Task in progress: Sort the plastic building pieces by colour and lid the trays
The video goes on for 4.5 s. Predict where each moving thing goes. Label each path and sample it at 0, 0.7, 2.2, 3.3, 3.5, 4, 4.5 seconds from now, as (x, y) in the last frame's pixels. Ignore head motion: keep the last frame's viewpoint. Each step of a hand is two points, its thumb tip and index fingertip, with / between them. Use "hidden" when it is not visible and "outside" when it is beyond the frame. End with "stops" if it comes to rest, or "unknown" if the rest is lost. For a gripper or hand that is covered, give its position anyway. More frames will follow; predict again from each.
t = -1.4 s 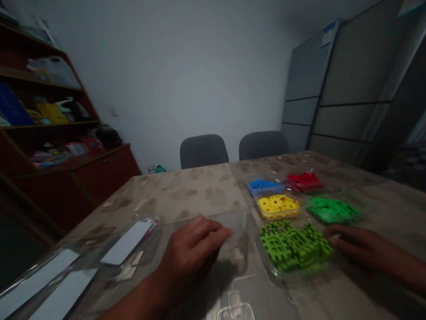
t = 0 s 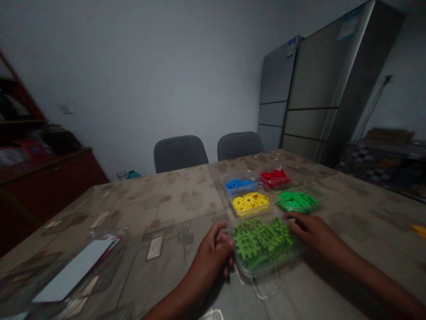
clear plastic lid: (265, 240) (266, 244) (252, 295) (296, 255) (285, 256) (270, 267) (254, 289)
clear tray of lime-green building pieces: (263, 245) (264, 248) (252, 301) (250, 297) (251, 300) (257, 300) (256, 298)
left hand: (237, 239)/(230, 226) (233, 250)/(232, 229) (212, 310)/(210, 274) (210, 288)/(219, 267) (211, 290)/(224, 278) (228, 280)/(232, 286) (215, 254)/(220, 258)
right hand: (287, 221)/(280, 220) (285, 223)/(282, 231) (259, 239)/(251, 245) (280, 218)/(276, 227) (278, 220)/(277, 229) (275, 221)/(272, 229) (266, 228)/(261, 241)

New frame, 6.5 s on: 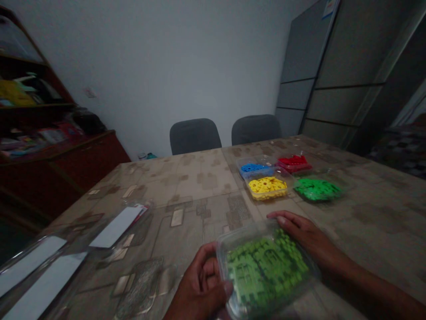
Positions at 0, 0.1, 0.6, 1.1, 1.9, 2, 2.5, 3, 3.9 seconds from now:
clear plastic lid: (265, 265) (262, 258) (244, 243) (243, 241) (240, 238) (241, 238) (239, 232) (242, 236) (241, 236)
clear tray of lime-green building pieces: (265, 271) (262, 264) (245, 248) (243, 246) (240, 242) stops
left hand: (235, 284)/(227, 253) (229, 269)/(221, 243) (221, 255)/(209, 229) (218, 251)/(204, 226) (220, 250)/(212, 227) (220, 250)/(211, 226) (209, 233)/(201, 215) (228, 266)/(213, 220) (228, 267)/(220, 230)
right hand: (274, 216)/(269, 219) (278, 213)/(270, 221) (275, 226)/(263, 227) (275, 232)/(262, 223) (270, 222)/(267, 224) (270, 222)/(268, 223) (269, 218)/(264, 218) (268, 225)/(262, 220) unknown

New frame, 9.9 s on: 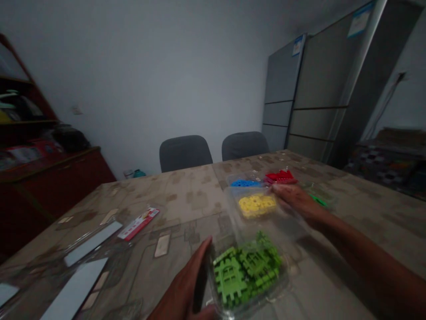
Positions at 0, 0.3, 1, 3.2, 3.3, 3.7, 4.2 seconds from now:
clear plastic lid: (266, 216) (279, 215) (265, 235) (250, 273) (250, 275) (257, 282) (253, 283)
clear tray of lime-green building pieces: (248, 273) (246, 273) (251, 275) (254, 276) (253, 280) (258, 287) (255, 288)
left hand: (214, 316)/(209, 241) (199, 268)/(201, 248) (225, 275)/(234, 250) (211, 276)/(204, 266) (211, 277)/(203, 270) (214, 283)/(207, 276) (209, 267)/(202, 281)
right hand: (272, 187)/(267, 201) (278, 194)/(278, 211) (270, 206)/(269, 224) unknown

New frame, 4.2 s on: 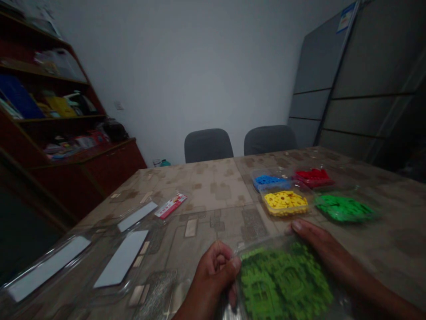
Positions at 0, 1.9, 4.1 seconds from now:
clear plastic lid: (285, 278) (284, 279) (255, 237)
left hand: (240, 254)/(231, 266) (240, 252)/(237, 254) (231, 238)/(227, 234)

